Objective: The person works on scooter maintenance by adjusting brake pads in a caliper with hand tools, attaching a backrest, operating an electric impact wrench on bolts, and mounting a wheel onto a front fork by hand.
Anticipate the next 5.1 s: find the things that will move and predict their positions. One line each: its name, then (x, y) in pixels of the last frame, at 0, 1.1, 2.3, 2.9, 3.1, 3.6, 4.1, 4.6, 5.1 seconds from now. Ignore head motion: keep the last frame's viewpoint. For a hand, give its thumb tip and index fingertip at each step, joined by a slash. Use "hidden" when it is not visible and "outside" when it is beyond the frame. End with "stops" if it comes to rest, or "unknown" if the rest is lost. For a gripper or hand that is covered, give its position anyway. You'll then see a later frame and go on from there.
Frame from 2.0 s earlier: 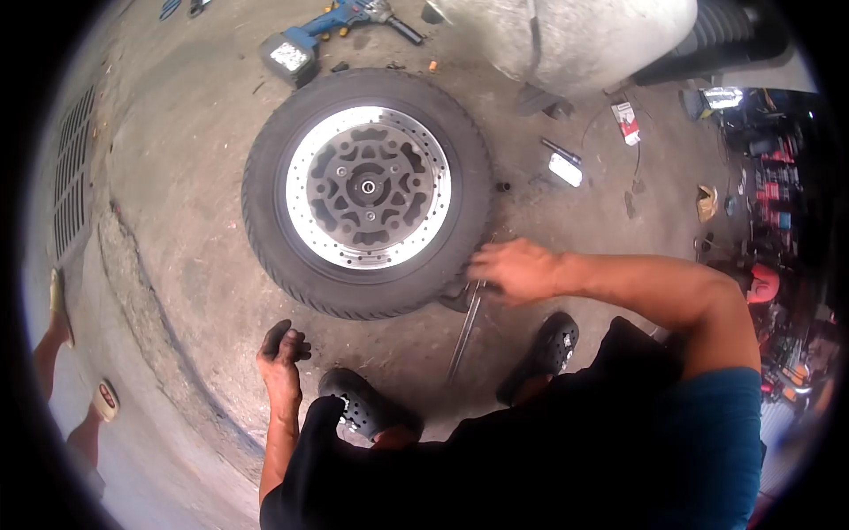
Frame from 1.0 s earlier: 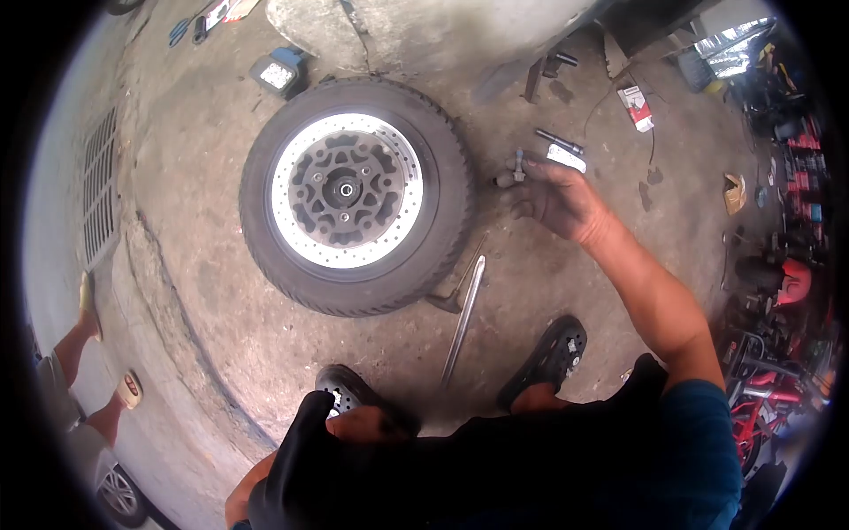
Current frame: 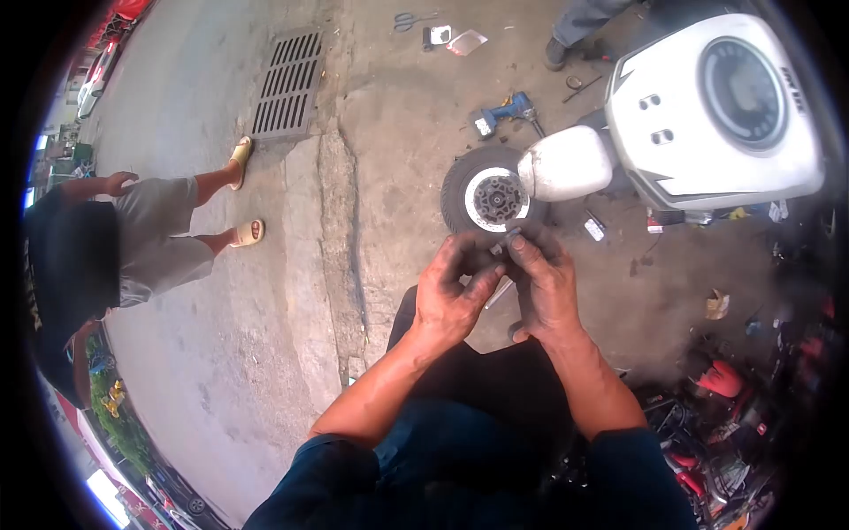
left hand: (497, 275)/(490, 241) (723, 471)/(720, 457) outside outside outside outside outside (594, 515)/(608, 501) (577, 501)/(579, 495)
right hand: (518, 240)/(508, 227) (737, 455)/(732, 434) (394, 497)/(389, 488) (415, 515)/(411, 507) (426, 519)/(423, 512) (407, 514)/(403, 517) (431, 504)/(427, 500) (451, 506)/(445, 499) (425, 496)/(421, 486)

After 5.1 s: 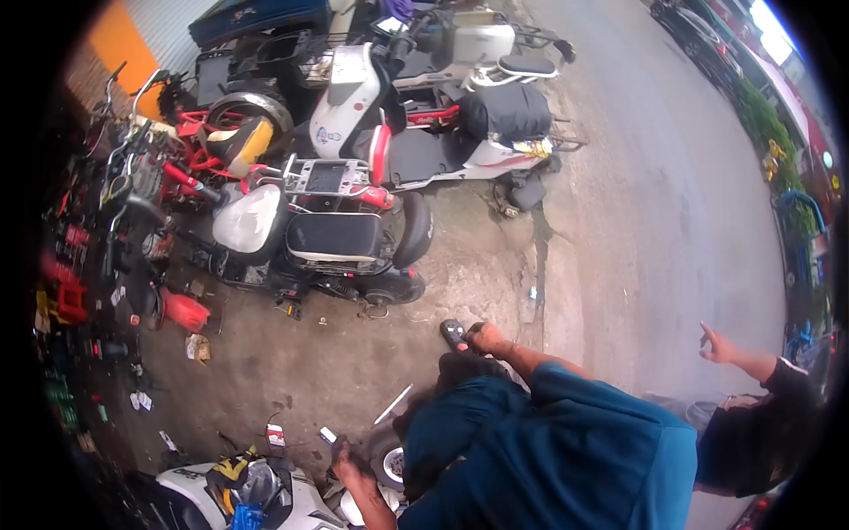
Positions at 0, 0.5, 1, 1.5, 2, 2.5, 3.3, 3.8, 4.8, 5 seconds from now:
left hand: (347, 443)/(343, 436) (387, 360)/(381, 351) (387, 405)/(381, 394) (441, 374)/(440, 367) (470, 300)/(464, 295) (475, 294)/(472, 290) (501, 300)/(497, 298) (504, 278)/(500, 274) (516, 213)/(515, 210) (515, 203)/(514, 200)
right hand: (466, 336)/(470, 338) (541, 329)/(540, 335) (528, 377)/(527, 381) (561, 374)/(559, 377) (592, 327)/(589, 333) (577, 306)/(575, 312) (537, 296)/(541, 295) (543, 274)/(545, 275) (518, 206)/(515, 215) (514, 208)/(510, 213)

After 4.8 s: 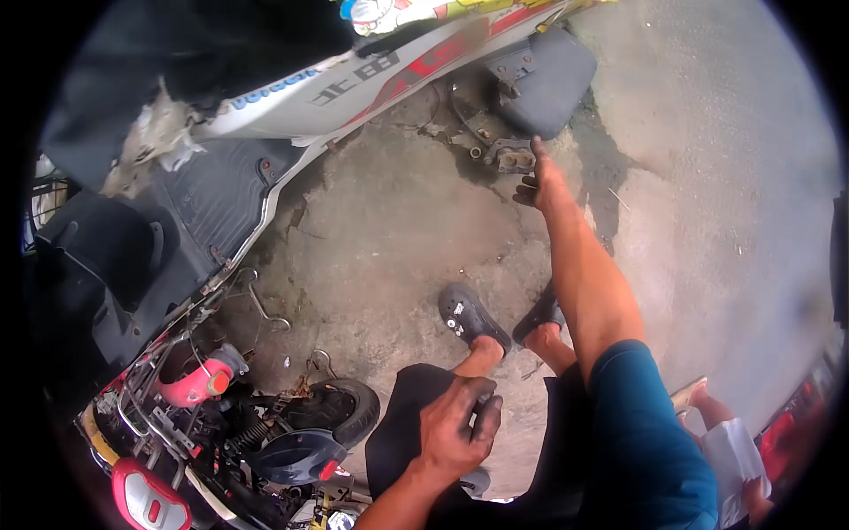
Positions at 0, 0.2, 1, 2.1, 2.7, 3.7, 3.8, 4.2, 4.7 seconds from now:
grey brake caliper: (511, 156) (504, 157) (457, 172) (412, 169) (412, 169) (425, 177) (428, 174) (475, 140) (473, 129)
left hand: (493, 401)/(489, 387) (482, 377)/(476, 364) (387, 351)/(390, 314) (331, 416)/(304, 381) (335, 411)/(301, 369) (327, 419)/(297, 376) (327, 420)/(296, 376) (325, 418)/(294, 382) (315, 403)/(281, 362)
right hand: (530, 147)/(528, 165) (522, 135)/(515, 146) (464, 183)/(472, 182) (413, 218)/(428, 189) (411, 217)/(425, 186) (425, 193)/(447, 153) (426, 191)/(442, 148) (489, 152)/(471, 122) (492, 126)/(468, 111)

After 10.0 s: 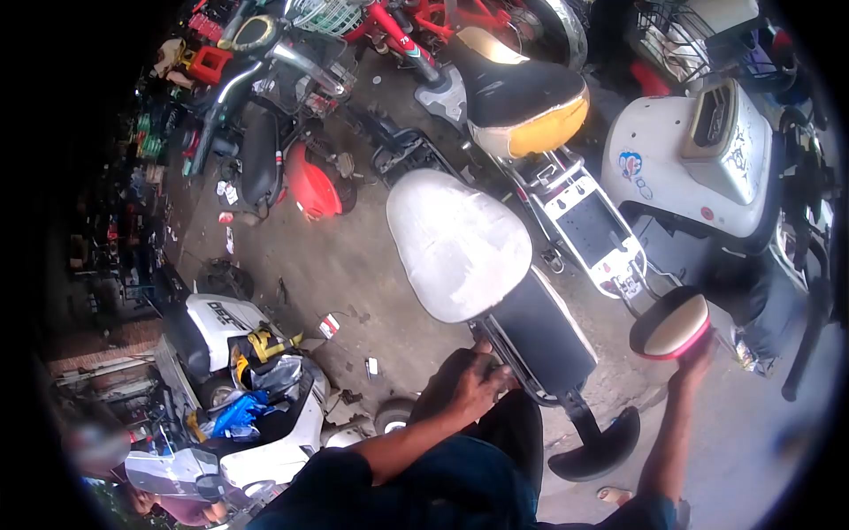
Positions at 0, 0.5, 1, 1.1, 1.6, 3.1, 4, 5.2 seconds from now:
black e-bike with silver saddle: (488, 285) (499, 285) (497, 277) (494, 277) (428, 308) (388, 332) stops
red e-bike with yellow saddle and backrest: (550, 172) (550, 172) (550, 172) (550, 172) (550, 172) (551, 172) (512, 198) (490, 187)
left hand: (510, 369)/(506, 356) (562, 427)/(561, 425) (553, 440)/(561, 439) (548, 442)/(556, 439) (426, 472)/(432, 474) (609, 304)/(628, 305) (539, 348)/(559, 356) (534, 376)/(536, 365)
right hand: (706, 337)/(696, 329) (645, 425)/(625, 412) (643, 421)/(620, 417) (639, 423)/(617, 420) (508, 480)/(498, 473) (661, 286)/(643, 284) (596, 329)/(582, 333) (606, 346)/(581, 358)

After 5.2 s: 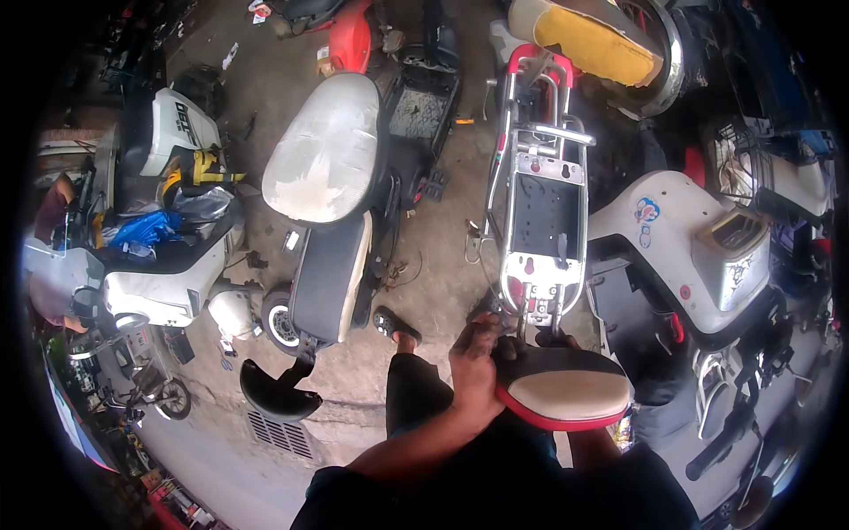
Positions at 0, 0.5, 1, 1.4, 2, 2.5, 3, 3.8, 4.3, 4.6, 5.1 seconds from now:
red e-bike with yellow saddle and backrest: (550, 132) (494, 80) (453, 97) (442, 110) (430, 114) (430, 114) (430, 114) (430, 114) hidden hidden hidden
blue cordless impact wrench: hidden hidden hidden hidden hidden (245, 319) (245, 319) (245, 319) (245, 319) (245, 334) (246, 360)
left hand: (495, 326)/(500, 317) (220, 274)/(240, 305) (277, 281)/(300, 297) (302, 292)/(316, 297) (368, 386)/(356, 387) (291, 421)/(294, 420) (302, 357)/(303, 355) (282, 380)/(284, 380) (252, 331)/(248, 330) (255, 315)/(252, 313) (254, 363)/(254, 363)
right hand: (567, 337)/(542, 335) (425, 353)/(404, 338) (419, 301)/(400, 298) (426, 287)/(413, 286) (482, 325)/(481, 324) (360, 408)/(362, 404) (318, 404)/(319, 399) (282, 382)/(286, 378) (275, 385)/(275, 379) (278, 376)/(282, 374) (266, 366)/(271, 360)

